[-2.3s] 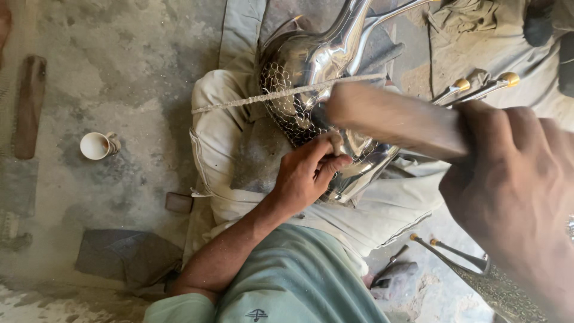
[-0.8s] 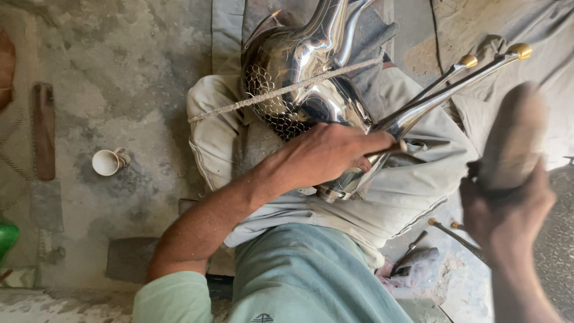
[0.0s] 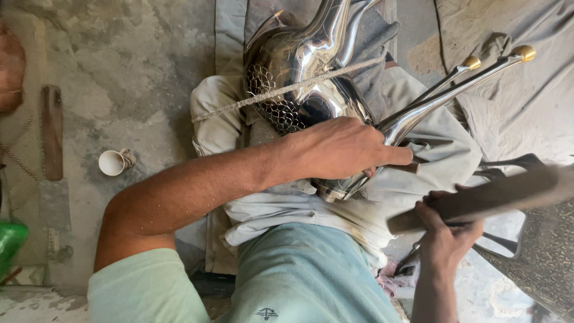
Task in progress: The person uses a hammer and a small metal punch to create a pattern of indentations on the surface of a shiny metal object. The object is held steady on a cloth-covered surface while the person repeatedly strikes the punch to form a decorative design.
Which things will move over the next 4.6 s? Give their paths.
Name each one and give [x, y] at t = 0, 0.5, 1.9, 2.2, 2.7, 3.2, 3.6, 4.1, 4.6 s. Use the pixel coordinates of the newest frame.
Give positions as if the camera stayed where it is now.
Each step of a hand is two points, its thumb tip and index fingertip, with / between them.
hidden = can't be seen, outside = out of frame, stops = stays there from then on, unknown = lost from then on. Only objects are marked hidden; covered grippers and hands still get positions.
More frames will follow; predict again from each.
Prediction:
wooden mallet stick: [484, 199] [460, 165] [442, 114] [505, 140] [527, 152] [429, 118] [400, 126] [379, 105] [364, 124]
small metal punch: [404, 166] [380, 144] [337, 133] [375, 135] [389, 145] [315, 147] [304, 149] [292, 152] [304, 151]
left hand: [378, 159]/[409, 154] [364, 157]/[383, 134] [342, 153]/[335, 133] [362, 144]/[375, 128] [355, 137]/[386, 129] [327, 157]/[318, 134] [327, 159]/[318, 141] [311, 150]/[297, 148] [326, 154]/[309, 140]
right hand: [425, 207]/[453, 191] [480, 185]/[492, 160] [482, 154]/[473, 105] [484, 178]/[491, 149] [470, 162]/[487, 155] [448, 130]/[434, 92] [453, 149]/[441, 92] [403, 103]/[419, 71] [412, 127]/[387, 89]

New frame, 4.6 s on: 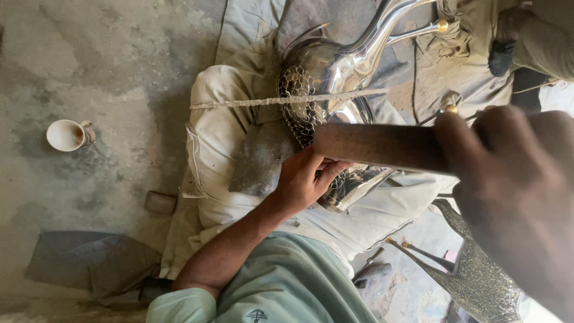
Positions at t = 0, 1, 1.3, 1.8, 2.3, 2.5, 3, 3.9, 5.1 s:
wooden mallet stick: [417, 148] [473, 183] [434, 158] [396, 143] [386, 159] [436, 147] [426, 151] [433, 180] [415, 228]
small metal punch: [325, 161] [393, 162] [347, 157] [313, 159] [336, 154] [345, 151] [337, 151] [344, 161] [370, 191]
left hand: [345, 167]/[332, 152] [371, 154]/[394, 153] [352, 167]/[356, 152] [333, 164]/[322, 159] [337, 168]/[331, 155] [350, 167]/[348, 148] [342, 167]/[335, 153] [342, 171]/[351, 153] [352, 177]/[376, 184]
right hand: [462, 158]/[448, 123] [472, 188]/[488, 174] [481, 193]/[470, 160] [445, 140]/[433, 132] [443, 177]/[426, 138] [451, 170]/[444, 131] [463, 181]/[455, 143] [457, 197]/[455, 168] [385, 240]/[424, 243]

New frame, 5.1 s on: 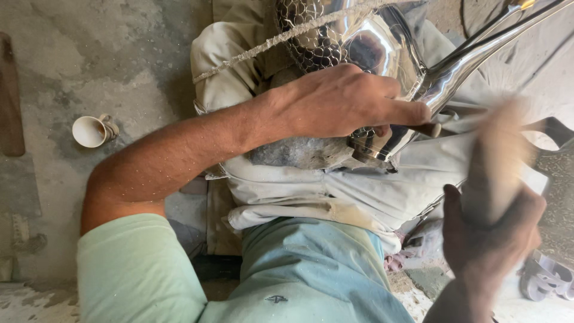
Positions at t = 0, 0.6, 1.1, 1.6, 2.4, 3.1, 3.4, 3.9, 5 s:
wooden mallet stick: [493, 170] [474, 188] [491, 130] [443, 143] outside [472, 186] [552, 167] [533, 140] [399, 94]
small metal punch: [423, 128] [415, 146] [391, 117] [310, 122] [373, 114] [387, 146] [348, 129] [338, 123] [294, 114]
left hand: [395, 115]/[432, 116] [389, 123]/[417, 128] [380, 104]/[412, 105] [350, 114]/[339, 96] [383, 129]/[396, 102] [364, 120]/[414, 136] [366, 130]/[382, 125] [375, 134]/[371, 115] [325, 109]/[315, 95]
right hand: [449, 191]/[511, 188] [417, 189]/[459, 192] [503, 172]/[547, 154] [525, 157]/[512, 119] [553, 161]/outside [489, 193]/[516, 173] [523, 174]/[564, 148] [524, 180]/outside [442, 94]/[440, 66]

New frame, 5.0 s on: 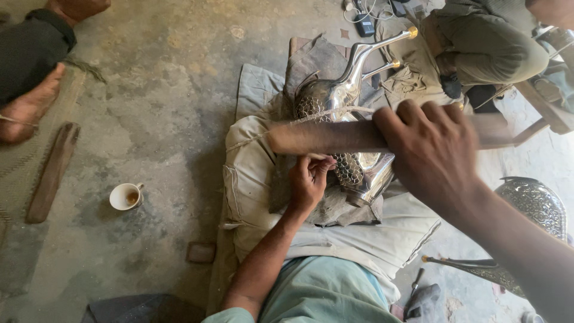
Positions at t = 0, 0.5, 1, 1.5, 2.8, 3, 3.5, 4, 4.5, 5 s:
wooden mallet stick: [377, 135] [435, 170] [462, 173] [470, 174] [370, 119] [373, 107] [422, 140] [390, 125] [385, 113] [428, 137]
small metal punch: [318, 157] [346, 159] [323, 156] [330, 159] [335, 171] [339, 168] [361, 163] [344, 163] [342, 165] [363, 161]
left hand: [337, 152]/[331, 145] [357, 161]/[366, 149] [337, 160]/[331, 154] [345, 167]/[335, 156] [348, 170]/[339, 170] [355, 170]/[346, 170] [366, 171]/[363, 153] [360, 171]/[349, 171] [360, 168]/[348, 171] [372, 172]/[366, 159]
right hand: [395, 134]/[391, 122] [451, 178]/[451, 158] [450, 191]/[471, 184] [440, 197]/[461, 185] [395, 104]/[382, 98] [406, 99]/[368, 77] [450, 146]/[430, 120] [421, 117]/[404, 112] [416, 107]/[392, 89] [459, 133]/[436, 124]

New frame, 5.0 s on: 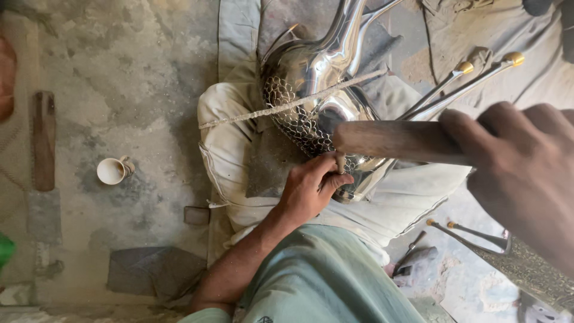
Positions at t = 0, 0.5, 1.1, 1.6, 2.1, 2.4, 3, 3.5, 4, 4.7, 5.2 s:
wooden mallet stick: [430, 143] [477, 231] [454, 191] [465, 183] [448, 244] [421, 240] [446, 242] [427, 238] [440, 204] [462, 169] [440, 229]
small metal punch: [340, 162] [378, 199] [339, 166] [356, 170] [386, 203] [383, 216] [385, 210] [386, 207] [354, 163] [352, 165] [389, 194]
left hand: [350, 178]/[344, 160] [355, 187]/[382, 189] [353, 182]/[342, 170] [360, 187]/[359, 172] [363, 199]/[394, 197] [367, 198]/[383, 210] [364, 198]/[391, 207] [363, 191]/[394, 200] [361, 181]/[356, 163] [363, 180]/[357, 166] [372, 195]/[397, 188]
right hand: [478, 145]/[447, 124] [469, 230]/[485, 213] [484, 207]/[493, 199] [483, 206]/[483, 176] [427, 245]/[446, 235] [427, 236]/[447, 236] [435, 240]/[454, 243] [425, 243]/[442, 233] [444, 218]/[457, 193] [480, 184]/[470, 157] [441, 245]/[460, 225]

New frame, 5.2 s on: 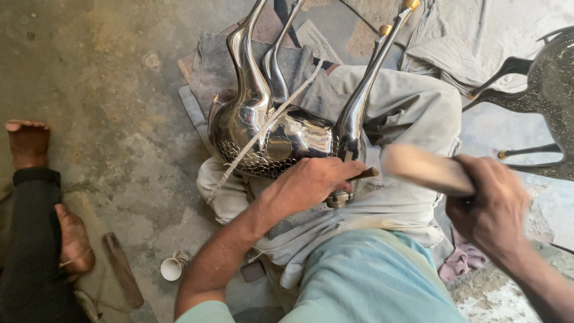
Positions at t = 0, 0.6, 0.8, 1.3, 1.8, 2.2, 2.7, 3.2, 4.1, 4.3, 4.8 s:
wooden mallet stick: [444, 175] [413, 186] [480, 191] [449, 159] [408, 127] [357, 127] [442, 156] [419, 181] [453, 131] [417, 123] [415, 134]
small metal punch: [363, 174] [372, 180] [378, 185] [347, 165] [306, 170] [311, 165] [352, 161] [359, 154] [339, 156] [317, 160] [337, 156]
left hand: [350, 183]/[365, 166] [351, 185]/[373, 172] [351, 184]/[378, 177] [341, 179]/[346, 159] [325, 172]/[313, 170] [328, 170]/[315, 167] [348, 177]/[353, 152] [353, 171]/[367, 146] [338, 174]/[335, 150] [331, 172]/[320, 150] [338, 172]/[333, 148]
right hand: [456, 190]/[459, 161] [420, 195]/[426, 170] [429, 195]/[444, 180] [451, 178]/[450, 149] [429, 122]/[416, 109] [408, 121]/[390, 102] [454, 167]/[452, 140] [424, 191]/[427, 169] [443, 149]/[440, 127] [443, 132]/[430, 106] [457, 136]/[440, 116]

